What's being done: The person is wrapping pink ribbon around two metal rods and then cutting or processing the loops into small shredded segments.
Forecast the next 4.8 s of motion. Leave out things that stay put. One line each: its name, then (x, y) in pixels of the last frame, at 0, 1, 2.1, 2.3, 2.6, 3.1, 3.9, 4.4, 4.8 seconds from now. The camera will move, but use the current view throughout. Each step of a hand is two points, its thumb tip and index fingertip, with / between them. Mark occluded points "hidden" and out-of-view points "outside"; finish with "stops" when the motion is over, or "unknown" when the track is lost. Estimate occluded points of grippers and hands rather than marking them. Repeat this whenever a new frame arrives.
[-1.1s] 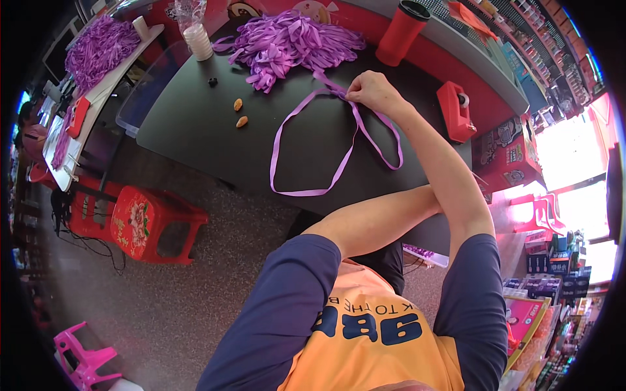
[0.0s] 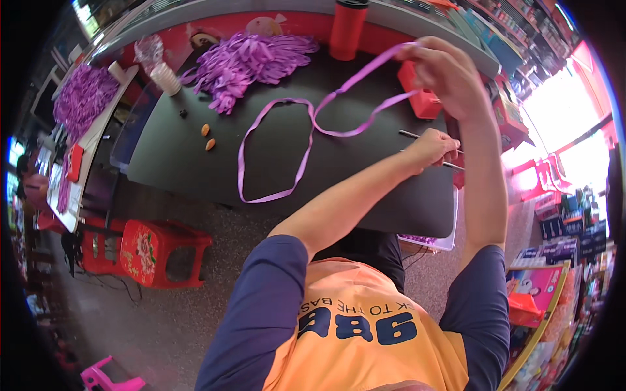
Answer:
pink-purple ribbon loop: (357, 90) (472, 248) (457, 154) (447, 159) (448, 161) (446, 163) (430, 173) stops
left hand: (458, 146)/(454, 158) (488, 226)/(488, 227) (459, 135)/(459, 135) (456, 141)/(454, 138) (454, 147)/(451, 142) stops
right hand: (422, 50)/(407, 53) (472, 269)/(472, 262) (460, 158)/(456, 157) (451, 158)/(447, 156) (448, 156)/(446, 155) (452, 158)/(449, 152) (415, 195)/(413, 194) (403, 199)/(410, 201) (403, 209)/(407, 211)

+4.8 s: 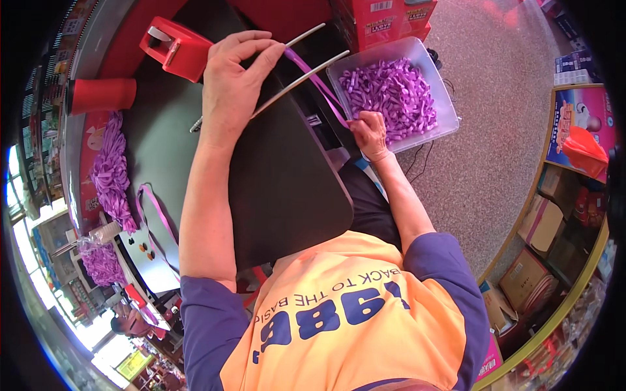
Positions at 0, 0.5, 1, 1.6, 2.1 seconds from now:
pink-purple ribbon loop: (319, 86) (324, 92) (350, 119) (369, 150) outside
left hand: (279, 50)/(274, 45) (276, 48)/(274, 43) (284, 41)/(281, 33) (294, 38)/(293, 35) (292, 41)/(297, 42)
right hand: (350, 125)/(354, 127) (363, 143)/(362, 141) (399, 193)/(398, 189) (448, 334)/(436, 313) unknown

